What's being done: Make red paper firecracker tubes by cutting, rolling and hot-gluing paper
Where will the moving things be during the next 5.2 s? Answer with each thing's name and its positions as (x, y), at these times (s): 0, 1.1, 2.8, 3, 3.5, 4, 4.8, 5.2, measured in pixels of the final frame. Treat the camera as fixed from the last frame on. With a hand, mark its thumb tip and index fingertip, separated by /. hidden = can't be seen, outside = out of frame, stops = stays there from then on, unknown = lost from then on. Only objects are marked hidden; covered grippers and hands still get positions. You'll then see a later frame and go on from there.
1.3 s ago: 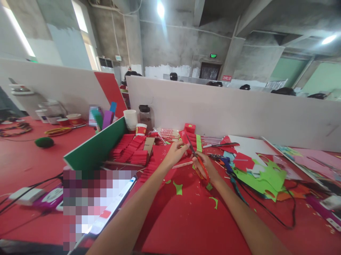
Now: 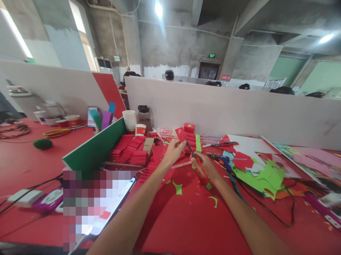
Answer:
scissors with red and yellow handles: (196, 157) (203, 151) (198, 154) (198, 153) (205, 149) (207, 148) (202, 150) (201, 150)
small red paper piece: (181, 136) (187, 148) (184, 144) (183, 143) (187, 146) (194, 155) (191, 153) (192, 150)
left hand: (187, 142)/(184, 148) (187, 147)/(187, 150) (191, 145)/(189, 142) (188, 144)/(186, 144) (189, 145)/(186, 149) (192, 154)/(193, 154) (194, 150)/(189, 146) (197, 154)/(192, 148)
right hand: (190, 159)/(190, 160) (198, 151)/(199, 156) (196, 159)/(195, 157) (196, 159)/(196, 158) (199, 153)/(200, 152) (199, 155)/(201, 148) (196, 158)/(197, 153) (195, 161)/(195, 152)

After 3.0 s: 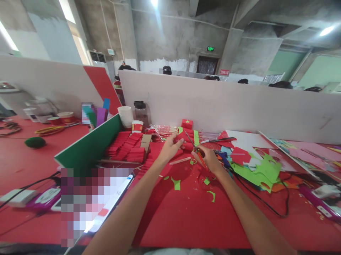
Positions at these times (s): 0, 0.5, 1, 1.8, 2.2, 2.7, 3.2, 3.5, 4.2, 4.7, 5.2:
scissors with red and yellow handles: (196, 149) (203, 145) (205, 144) (200, 146) (199, 146) (207, 143) (209, 144) (209, 144) (209, 145) (209, 146) (205, 145)
small red paper piece: (181, 139) (185, 142) (192, 151) (188, 149) (190, 146) (197, 143) (198, 142) (199, 141) (199, 141) (199, 141) (187, 143)
left hand: (186, 140)/(184, 140) (187, 142)/(183, 146) (190, 151)/(191, 151) (191, 146)/(186, 142) (195, 150)/(190, 144) (196, 150)/(193, 152) (194, 146)/(191, 150) (195, 147)/(192, 149) (196, 147)/(194, 150) (193, 145)/(191, 148) (184, 140)/(183, 144)
right hand: (194, 155)/(194, 154) (197, 149)/(198, 148) (197, 151)/(199, 144) (193, 154)/(195, 149) (192, 158)/(193, 148) (198, 147)/(203, 144) (198, 147)/(202, 143) (199, 147)/(204, 145) (198, 147)/(203, 144) (198, 147)/(203, 143) (201, 148)/(198, 144)

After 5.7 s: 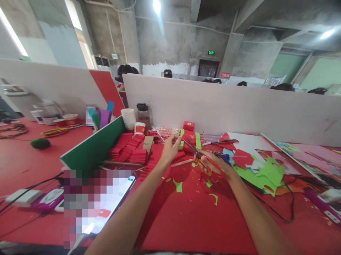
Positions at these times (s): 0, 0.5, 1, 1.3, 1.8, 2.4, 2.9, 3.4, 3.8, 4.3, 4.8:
small red paper piece: (186, 142) (190, 140) (194, 143) (196, 144) (196, 144) (196, 145) (196, 144) (196, 142) (195, 140) (194, 137) (193, 136)
left hand: (181, 140)/(180, 143) (185, 139)/(183, 143) (188, 143)/(187, 146) (188, 144)/(187, 147) (188, 144)/(188, 147) (188, 144)/(188, 147) (188, 144)/(187, 147) (188, 144)/(187, 147) (189, 144)/(187, 147) stops

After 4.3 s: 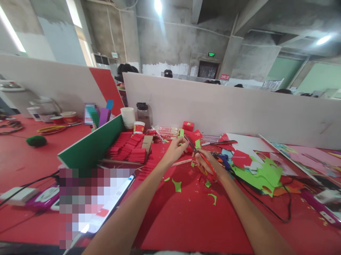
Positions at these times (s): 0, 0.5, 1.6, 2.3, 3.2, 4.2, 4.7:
scissors with red and yellow handles: (197, 153) (197, 154) (197, 154) (205, 146) (206, 147) (197, 152) (197, 153)
small red paper piece: (194, 137) (193, 136) (189, 140) (194, 151) (194, 151) (187, 144) (187, 145)
left hand: (190, 143)/(187, 147) (190, 142)/(188, 147) (190, 143)/(189, 148) (196, 152)/(194, 158) (197, 151)/(194, 153) (188, 143)/(186, 145) (187, 144)/(185, 145)
right hand: (194, 157)/(196, 160) (194, 156)/(195, 160) (192, 155)/(193, 158) (196, 152)/(200, 145) (196, 152)/(200, 147) (193, 157)/(192, 156) (193, 157)/(192, 157)

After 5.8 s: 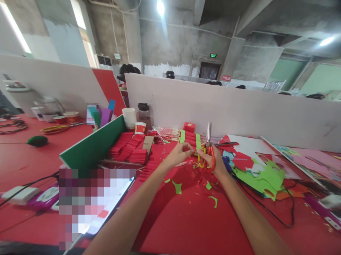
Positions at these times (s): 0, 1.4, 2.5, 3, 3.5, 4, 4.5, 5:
scissors with red and yellow handles: (208, 147) (198, 152) (199, 152) (199, 152) (199, 152) (198, 153) (198, 153) (206, 150)
small red paper piece: (194, 152) (193, 156) (193, 158) (192, 159) (193, 159) (192, 159) (192, 159) (187, 151)
left hand: (195, 151)/(192, 154) (191, 161)/(193, 162) (190, 161)/(191, 162) (190, 162)/(191, 163) (191, 161)/(191, 163) (190, 162)/(191, 163) (190, 162)/(191, 163) (188, 154)/(187, 157)
right hand: (199, 151)/(201, 147) (194, 162)/(194, 152) (194, 163)/(193, 152) (194, 163)/(193, 153) (194, 163)/(193, 153) (193, 163)/(193, 153) (193, 163)/(193, 153) (201, 154)/(202, 146)

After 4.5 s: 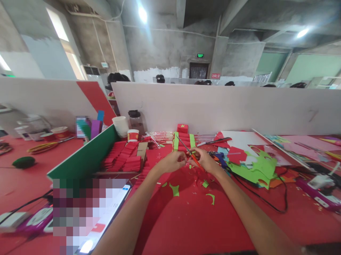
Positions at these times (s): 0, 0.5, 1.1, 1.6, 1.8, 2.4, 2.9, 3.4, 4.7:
scissors with red and yellow handles: (191, 153) (199, 149) (223, 142) (229, 150) (228, 150) (234, 150) stops
small red paper piece: (186, 160) (181, 152) (177, 150) (177, 150) (176, 150) (176, 150) (176, 150) (177, 151) (183, 150)
blue hot glue gun: (220, 157) (220, 157) (220, 157) (220, 157) (220, 157) (220, 156) (220, 155) (222, 144) (206, 142)
left hand: (185, 163)/(186, 164) (182, 155)/(181, 158) (178, 152)/(178, 155) (178, 152)/(177, 155) (177, 152)/(177, 154) (176, 152)/(175, 154) (176, 153)/(175, 155) (177, 154)/(176, 156) (184, 153)/(184, 155)
right hand: (188, 164)/(187, 154) (194, 153)/(195, 145) (224, 147)/(224, 141) (234, 151)/(230, 149) (229, 149)/(227, 147) (204, 158)/(205, 157) (219, 161)/(224, 165) (222, 149)/(224, 156) (210, 149)/(209, 142)

